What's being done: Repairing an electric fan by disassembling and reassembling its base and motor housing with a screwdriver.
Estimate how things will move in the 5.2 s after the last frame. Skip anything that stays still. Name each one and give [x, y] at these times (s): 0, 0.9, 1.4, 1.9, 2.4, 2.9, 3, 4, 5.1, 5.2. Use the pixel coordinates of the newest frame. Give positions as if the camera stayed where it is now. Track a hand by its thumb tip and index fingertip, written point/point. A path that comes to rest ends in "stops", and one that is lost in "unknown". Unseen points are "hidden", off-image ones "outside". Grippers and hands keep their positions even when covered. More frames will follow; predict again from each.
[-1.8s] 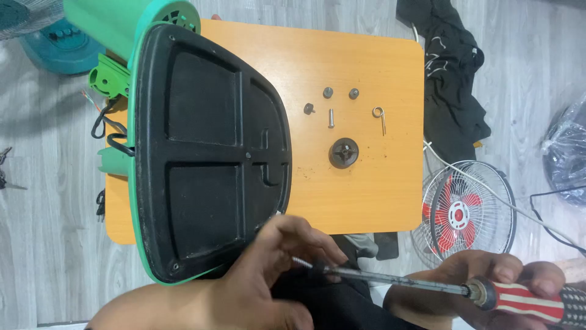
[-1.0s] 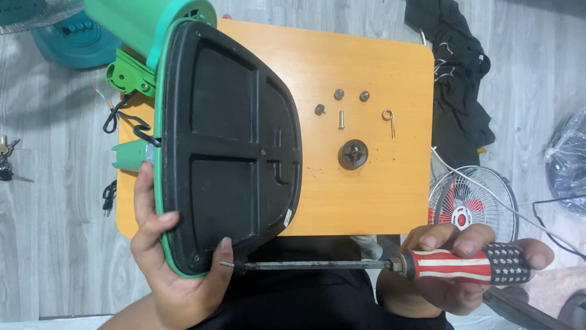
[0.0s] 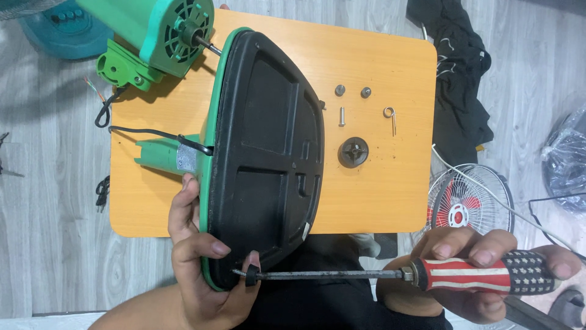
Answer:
stars-and-stripes screwdriver: [418, 274] [418, 289] [429, 313] [432, 314] [454, 200] [442, 176] [443, 185] [418, 205] [496, 237] [494, 212]
green fan base with black underside: [261, 159] [260, 159] [260, 163] [260, 162] [266, 162] [262, 160] [261, 161] [293, 178] stops
black rubber foot with screw: [251, 275] [250, 261] [256, 266] [258, 247] [383, 168] [383, 168] [383, 168] [378, 194] [154, 181] [190, 104]
left hand: [249, 256]/[216, 250] [254, 261]/[219, 249] [259, 274]/[230, 250] [252, 266]/[224, 256] [253, 265]/[228, 253] [239, 263]/[210, 269] [237, 263]/[212, 272] [242, 275]/[197, 267] [133, 203]/[143, 189] [180, 109]/[156, 84]
right hand: [485, 293]/[490, 254] [469, 325]/[487, 276] outside/[504, 311] outside/[515, 309] [512, 203]/[559, 185] [471, 155]/[455, 149] [469, 155]/[457, 143] [389, 206]/[392, 194] outside/[547, 253] outside/[576, 222]

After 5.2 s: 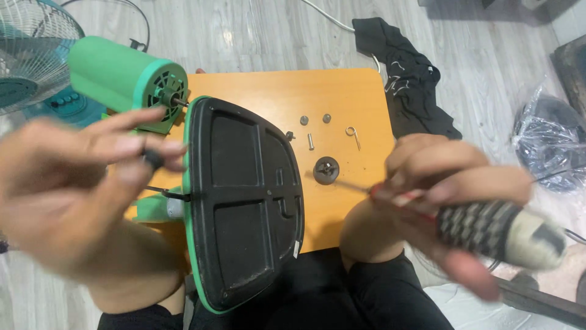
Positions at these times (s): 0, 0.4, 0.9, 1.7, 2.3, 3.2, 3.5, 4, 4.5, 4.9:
stars-and-stripes screwdriver: [394, 198] [410, 103] [341, 86] [326, 112] [335, 92] [325, 118] [321, 120] [308, 118] [315, 104] [303, 76]
black rubber foot with screw: [152, 159] [184, 98] [158, 83] [142, 81] [152, 88] [127, 92] [125, 95] [127, 88] [121, 95] [116, 100]
left hand: [140, 165]/[117, 151] [180, 108]/[168, 88] [149, 78]/[146, 77] [129, 74]/[130, 83] [144, 86]/[133, 86] [111, 92]/[118, 83] [113, 102]/[104, 84] [119, 89]/[114, 88] [119, 107]/[98, 85] [115, 107]/[86, 75]
right hand: [477, 298]/[445, 192] [503, 122]/[518, 85] [437, 83]/[459, 59] [430, 162]/[398, 93] [430, 110]/[472, 70] [425, 151]/[482, 119] [416, 147]/[489, 121] [408, 146]/[406, 88] [417, 120]/[457, 82] [391, 68]/[411, 35]

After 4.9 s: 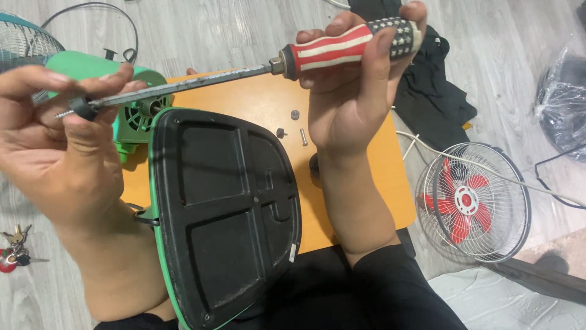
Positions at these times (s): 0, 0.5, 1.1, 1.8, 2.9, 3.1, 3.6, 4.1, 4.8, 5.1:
stars-and-stripes screwdriver: [290, 62] [298, 53] [348, 58] [327, 65] [320, 79] [313, 86] [322, 102] [334, 107] [367, 136] [362, 145]
black rubber foot with screw: [83, 108] [97, 92] [218, 100] [196, 111] [195, 108] [191, 107] [189, 119] [188, 122] [172, 135] [171, 140]
left hand: [86, 116]/[54, 84] [103, 120]/[54, 61] [191, 152]/[202, 101] [176, 148]/[194, 108] [177, 150]/[193, 107] [179, 149]/[193, 108] [186, 123]/[192, 114] [188, 134]/[190, 128] [182, 155]/[170, 123] [186, 164]/[167, 128]
right hand: [388, 44]/[410, 2] [387, 37]/[401, 2] [416, 28]/outside [393, 34]/[426, 2] [393, 67]/[466, 22] [389, 76]/[468, 38] [410, 100]/[492, 63] [431, 104]/[519, 65] [483, 150]/[480, 113] [475, 167]/[474, 125]

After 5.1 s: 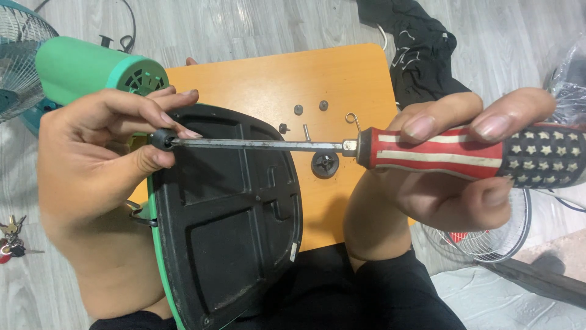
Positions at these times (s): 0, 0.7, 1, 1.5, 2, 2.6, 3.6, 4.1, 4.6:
stars-and-stripes screwdriver: [368, 148] [368, 154] [367, 158] [365, 158] [344, 183] [320, 156] [360, 217] [379, 236] [389, 249]
black rubber foot with screw: [164, 139] [162, 141] [164, 141] [164, 139] [168, 135] [125, 130] [143, 168] [165, 183] [171, 186]
left hand: [180, 164]/[160, 127] [180, 170]/[157, 130] [181, 166]/[162, 131] [181, 161]/[161, 128] [180, 149]/[162, 132] [134, 141]/[141, 126] [182, 190]/[135, 148] [196, 196]/[158, 170] [192, 197]/[163, 175]
right hand: [490, 175]/[492, 131] [494, 190]/[497, 141] [487, 193]/[496, 143] [487, 194]/[493, 145] [433, 238]/[473, 190] [404, 206]/[504, 199] [470, 303]/[505, 232] [480, 318]/[520, 276] [490, 320]/[529, 302]

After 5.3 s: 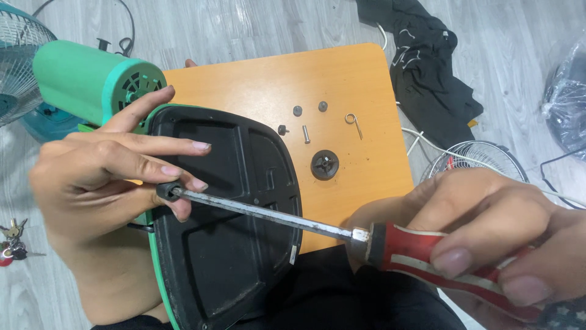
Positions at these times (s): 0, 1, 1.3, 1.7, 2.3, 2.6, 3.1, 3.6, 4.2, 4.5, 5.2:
stars-and-stripes screwdriver: [380, 246] [368, 248] [359, 191] [324, 74] [287, 54] [308, 54] [311, 54] [314, 58] [317, 63] [323, 76] [303, 78]
black rubber foot with screw: [170, 191] [179, 186] [180, 166] [145, 146] [136, 122] [177, 121] [194, 109] [187, 114] [185, 115] [182, 120] [190, 119]
left hand: [191, 202]/[166, 180] [194, 190]/[173, 180] [198, 180]/[178, 160] [170, 158]/[156, 140] [152, 149]/[156, 101] [195, 167]/[157, 84] [172, 167]/[177, 108] [168, 165]/[175, 105] [171, 162]/[175, 103] [174, 163]/[181, 100] [172, 150]/[178, 112]
right hand: [484, 301]/[516, 283] [478, 301]/[493, 289] [466, 245]/[567, 201] [425, 38]/outside [353, 21]/[348, 1] [370, 19]/[365, 3] [375, 22]/[374, 3] [386, 26]/outside [395, 31]/outside [416, 48]/[486, 7] [416, 71]/[479, 4]

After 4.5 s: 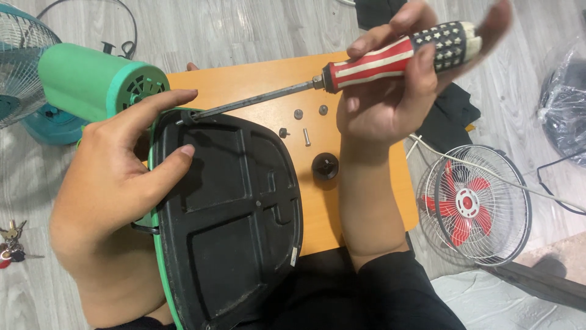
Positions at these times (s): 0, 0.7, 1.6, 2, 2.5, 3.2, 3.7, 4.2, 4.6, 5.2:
stars-and-stripes screwdriver: [331, 78] [311, 79] [404, 74] [350, 121] [322, 113] [337, 155] [282, 181] [230, 124] [220, 108] [345, 117]
green fan base with black underside: [224, 218] [224, 222] [225, 220] [217, 214] [221, 216] [220, 220] [220, 220] [225, 212] [227, 214] [215, 209]
black rubber foot with screw: [187, 118] [195, 117] [313, 178] stops
black rubber foot with screw: [299, 114] [299, 114] [299, 114] [299, 114] [285, 135] [256, 181] [206, 222] [155, 115] [169, 130] [117, 100]
left hand: [181, 160]/[190, 98] [180, 148]/[187, 110] [179, 142]/[189, 117] [176, 139]/[184, 115] [178, 142]/[181, 113] [220, 221]/[202, 181] [214, 207]/[209, 206] [144, 117]/[177, 123] [161, 130]/[193, 141] [117, 124]/[116, 71]
right hand: [423, 53]/[493, 16] [423, 76]/[487, 12] [497, 23]/outside [336, 137]/[338, 116] [290, 119]/[294, 109] [269, 190]/[304, 149] [221, 227]/[240, 183] [217, 150]/[198, 99] [198, 138]/[204, 102] [330, 150]/[343, 85]

